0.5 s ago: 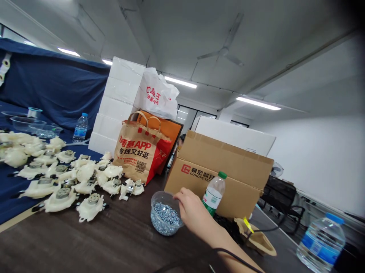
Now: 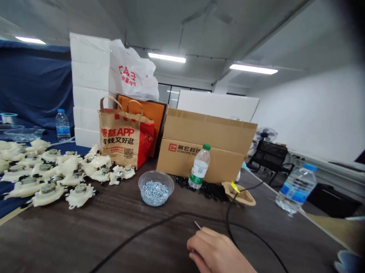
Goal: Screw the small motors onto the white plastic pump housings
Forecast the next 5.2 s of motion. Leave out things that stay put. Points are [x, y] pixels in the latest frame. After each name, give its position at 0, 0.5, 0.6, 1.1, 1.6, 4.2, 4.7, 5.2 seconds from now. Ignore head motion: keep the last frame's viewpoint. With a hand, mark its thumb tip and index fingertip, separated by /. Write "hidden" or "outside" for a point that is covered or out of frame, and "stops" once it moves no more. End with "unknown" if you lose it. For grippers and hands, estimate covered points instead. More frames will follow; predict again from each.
black-handled screwdriver: [201, 230] [214, 244] [215, 244] [215, 240] [219, 249] stops
white pump housing with motor: hidden hidden outside [207, 258] [192, 241] [205, 266] [204, 264] [203, 263]
right hand: [195, 250]/[190, 260] [207, 254]/[206, 262] [207, 255]/[206, 262] [214, 235]/[211, 240] [203, 207]/[202, 204] [220, 260]/[219, 257] [224, 262]/[228, 266] [223, 262]/[222, 259]

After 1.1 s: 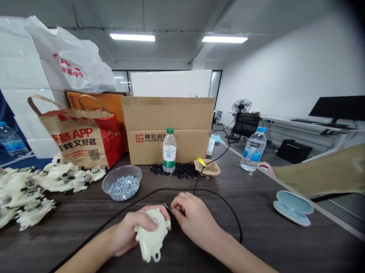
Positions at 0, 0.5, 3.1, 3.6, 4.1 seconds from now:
white pump housing with motor: [153, 234] [145, 222] [158, 238] [156, 238] [154, 237]
left hand: [153, 233]/[168, 226] [150, 210]/[157, 208] [167, 258]/[167, 234] unknown
right hand: [177, 208]/[173, 213] [172, 186]/[172, 183] [171, 229]/[171, 227] [175, 230]/[176, 233] [174, 230]/[171, 229]

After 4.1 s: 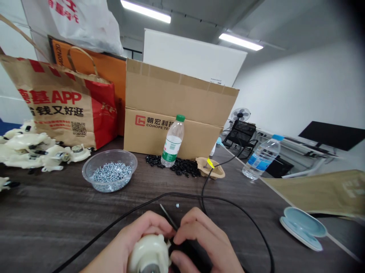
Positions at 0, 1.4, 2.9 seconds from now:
white pump housing with motor: [150, 256] [145, 250] [155, 269]
small black plastic clip: [172, 246] [166, 230] [174, 246]
small silver screw: [177, 206] [179, 234] [173, 260]
left hand: outside/[171, 238] outside/[162, 220] outside/[177, 231]
right hand: [178, 248]/[176, 246] [179, 229]/[178, 236] [172, 263]/[162, 243]

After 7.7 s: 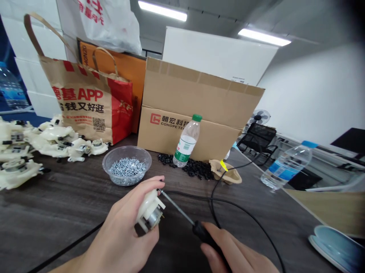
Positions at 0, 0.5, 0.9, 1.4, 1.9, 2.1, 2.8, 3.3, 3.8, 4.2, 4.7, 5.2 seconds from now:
small black plastic clip: [159, 192] [159, 192] [159, 191] [159, 188] [159, 188] [160, 191] [157, 189] stops
left hand: [149, 214]/[165, 185] [148, 214]/[163, 182] [150, 212]/[162, 181] [151, 217]/[162, 183] [151, 216]/[160, 184] [152, 217]/[162, 184] [153, 217]/[158, 184] [154, 214]/[156, 185] [154, 214]/[155, 186] [155, 214]/[154, 187] [156, 215]/[155, 188] [155, 217]/[156, 191]

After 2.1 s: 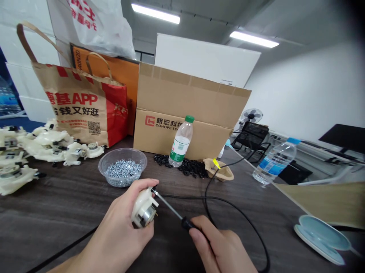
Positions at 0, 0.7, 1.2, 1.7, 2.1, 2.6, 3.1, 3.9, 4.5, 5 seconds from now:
left hand: [147, 214]/[156, 183] [148, 214]/[153, 183] [149, 212]/[151, 184] [149, 211]/[149, 185] [150, 211]/[149, 186] [150, 212]/[149, 187] [149, 214]/[150, 190] [152, 211]/[153, 193] [154, 216]/[153, 192] [146, 226]/[153, 177]
right hand: [190, 229]/[189, 233] [195, 233]/[187, 226] [196, 230]/[190, 227] [191, 233]/[184, 230] [192, 231]/[185, 228] [193, 231]/[185, 226] [194, 231]/[186, 222] unknown

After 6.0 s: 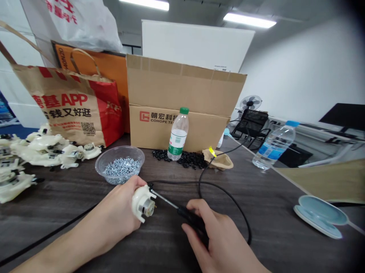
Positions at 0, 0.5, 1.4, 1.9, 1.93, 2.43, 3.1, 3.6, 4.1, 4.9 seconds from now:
black-handled screwdriver: [182, 211] [187, 208] [191, 207] [194, 212] [194, 210] [195, 210] [193, 218] [194, 220] [194, 236] [192, 211]
white pump housing with motor: [143, 203] [145, 200] [145, 203] [145, 207] [145, 206] [142, 205] [143, 207] [145, 209] [150, 217] [161, 233]
small black plastic clip: [151, 186] [154, 182] [153, 178] [154, 183] [154, 182] [152, 180] [151, 180] [154, 183] [163, 197] [182, 226]
small silver screw: [152, 190] [155, 184] [155, 182] [156, 185] [156, 185] [155, 184] [153, 185] [155, 187] [156, 192] [181, 218]
left hand: [139, 214]/[146, 196] [148, 206]/[147, 193] [153, 206]/[147, 191] [151, 211]/[148, 196] [150, 211]/[148, 196] [154, 208]/[144, 190] [147, 207]/[145, 192] [150, 212]/[144, 196] unknown
right hand: [191, 221]/[184, 211] [195, 214]/[187, 211] [197, 216]/[194, 212] [209, 219]/[195, 215] [207, 218]/[194, 212] [208, 222]/[196, 205] [196, 209]/[187, 235] [198, 228]/[188, 228] [199, 213]/[201, 272] [178, 240]/[178, 230]

